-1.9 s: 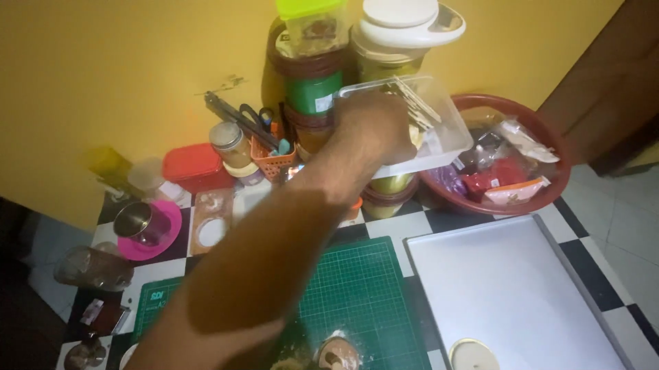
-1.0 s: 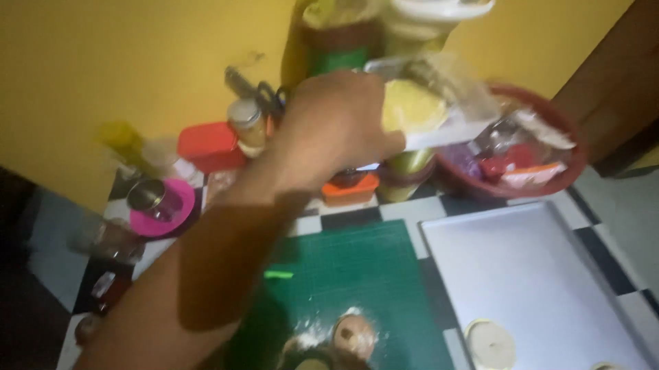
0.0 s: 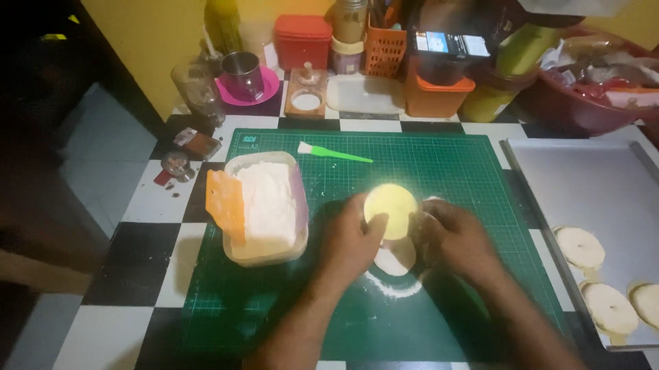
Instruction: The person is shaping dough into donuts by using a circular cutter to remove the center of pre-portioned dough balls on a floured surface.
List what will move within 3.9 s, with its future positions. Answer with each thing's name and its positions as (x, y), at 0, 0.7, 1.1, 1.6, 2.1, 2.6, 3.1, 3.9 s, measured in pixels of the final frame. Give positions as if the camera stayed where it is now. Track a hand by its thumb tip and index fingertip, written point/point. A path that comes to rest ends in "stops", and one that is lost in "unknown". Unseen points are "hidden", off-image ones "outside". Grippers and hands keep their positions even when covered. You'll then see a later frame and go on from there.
round yellow plastic donut liner: (391, 211) (383, 207) (389, 216) (408, 239) (407, 229) (404, 231) (407, 231) (525, 229)
flat dough round with center hole: (395, 256) (392, 271) (417, 241) (412, 231) (410, 224) (406, 227) (410, 227) (537, 224)
left hand: (383, 215)/(370, 195) (373, 208)/(368, 193) (374, 224)/(373, 202) (395, 251)/(396, 216) (393, 247)/(395, 211) (403, 246)/(396, 214) (403, 230)/(399, 214) (356, 231)/(367, 217)
right hand: (419, 222)/(411, 217) (401, 270)/(400, 257) (422, 240)/(420, 236) (408, 220)/(406, 221) (422, 204)/(412, 195) (429, 236)/(415, 205) (431, 215)/(420, 205) (552, 209)/(537, 212)

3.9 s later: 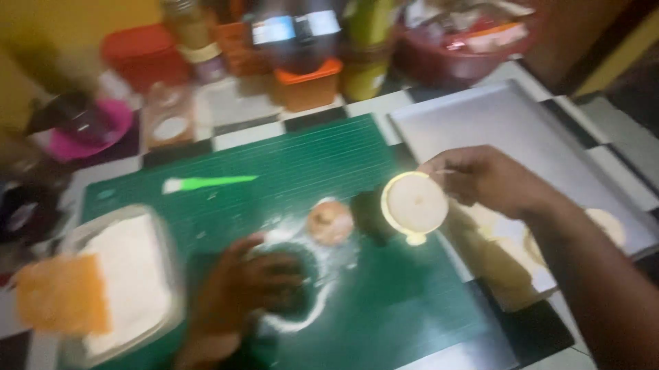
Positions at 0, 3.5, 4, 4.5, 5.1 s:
round yellow plastic donut liner: (414, 206) (498, 190) (498, 192) hidden hidden
flat dough round with center hole: (415, 202) (510, 187) (510, 189) hidden hidden
right hand: (432, 178)/(422, 184) (500, 207)/(488, 172) (502, 206)/(491, 171) (470, 199)/(454, 179) (211, 245)/(217, 215)

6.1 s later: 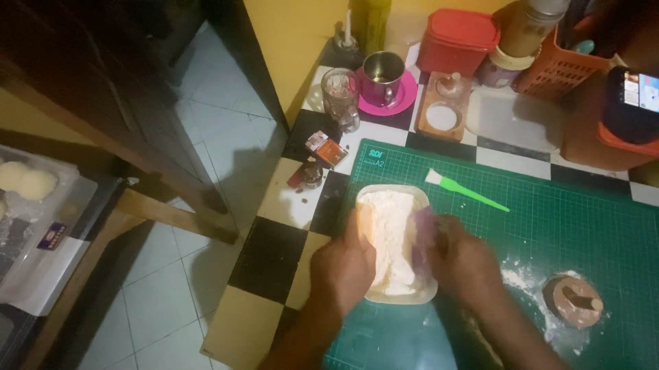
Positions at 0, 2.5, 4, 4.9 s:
dough ball: hidden (123, 185) (390, 278) (397, 264)
orange dough scraper: (362, 223) hidden (358, 271) (358, 271)
purple dough scraper: (423, 236) hidden (426, 285) (426, 285)
right hand: (423, 230)/(435, 222) (126, 205)/(118, 178) (393, 294)/(378, 263) (400, 274)/(391, 257)

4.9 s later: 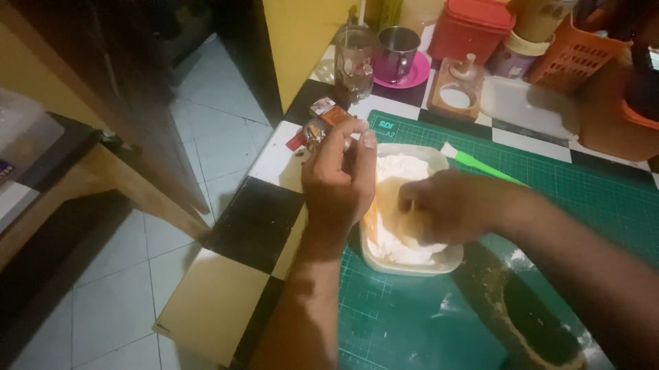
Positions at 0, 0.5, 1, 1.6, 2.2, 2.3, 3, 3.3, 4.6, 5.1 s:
round wooden donut press: hidden hidden hidden hidden hidden hidden hidden (644, 284) (563, 302) (554, 304)
dough ball: (414, 223) (410, 216) (396, 205) (401, 208) (397, 207) (402, 208) (555, 281) (569, 307) (560, 313) (560, 313)
left hand: (369, 136)/(368, 126) (370, 138)/(370, 127) (371, 138)/(371, 127) (372, 138)/(372, 127) (372, 138)/(373, 126) (373, 138)/(375, 126) (372, 137)/(373, 127) (383, 142)/(383, 131) (509, 233)/(497, 216) (511, 234)/(493, 216)
right hand: (419, 232)/(406, 218) (424, 242)/(393, 201) (404, 227)/(382, 183) (393, 223)/(379, 183) (400, 220)/(380, 182) (407, 225)/(385, 184) (547, 287)/(521, 225) (554, 336)/(531, 258) (559, 308)/(549, 295) (549, 311)/(541, 296)

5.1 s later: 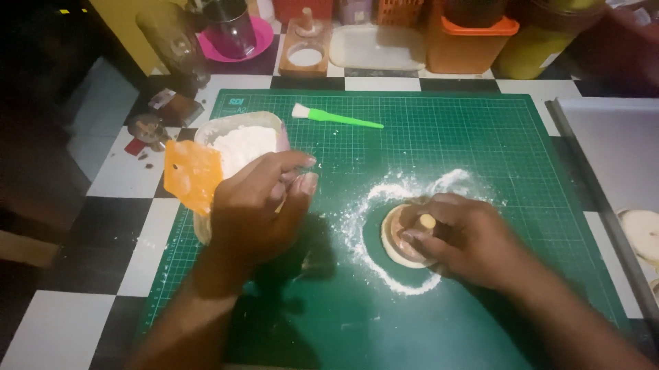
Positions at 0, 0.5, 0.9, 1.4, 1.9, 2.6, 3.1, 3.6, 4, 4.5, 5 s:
round wooden donut press: (416, 231) (416, 232) (415, 232) (415, 226) (413, 228) (420, 235) (418, 231) (417, 241) (420, 236) (424, 219) (408, 227)
left hand: (305, 176)/(306, 163) (298, 176)/(301, 161) (297, 176)/(299, 163) (292, 173)/(295, 160) (292, 173)/(295, 161) (292, 172)/(295, 161) (291, 171)/(295, 160) (297, 171)/(300, 164) (293, 172)/(299, 163) (290, 173)/(295, 163) (300, 175)/(302, 161)
right hand: (413, 239)/(408, 227) (411, 238)/(408, 227) (412, 238)/(405, 226) (415, 227)/(403, 216) (413, 229)/(402, 217) (416, 238)/(410, 227) (417, 234)/(413, 226) (411, 239)/(413, 239) (414, 234)/(418, 238) (419, 217)/(418, 213) (402, 221)/(408, 224)

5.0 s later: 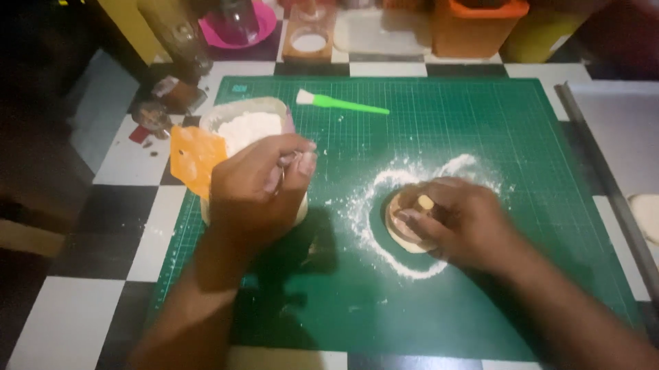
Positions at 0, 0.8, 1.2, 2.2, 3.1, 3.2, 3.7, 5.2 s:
round wooden donut press: (415, 214) (421, 220) (420, 219) (489, 175) stops
dough ball: (410, 226) (410, 226) (410, 226) (410, 226) (414, 221) (412, 217) (404, 212) (399, 216)
left hand: (309, 160)/(310, 146) (305, 152)/(313, 141) (299, 156)/(307, 152) (295, 156)/(296, 150) (297, 158)/(297, 153) (308, 157)/(299, 152) (297, 157)/(293, 152) (300, 160)/(296, 152)
right hand: (410, 208)/(415, 211) (416, 224)/(416, 219) (413, 218)/(415, 218) (466, 214)/(450, 199) (426, 235)/(423, 244) (427, 237)/(420, 238) (419, 242)/(409, 225) (415, 242)/(409, 230)

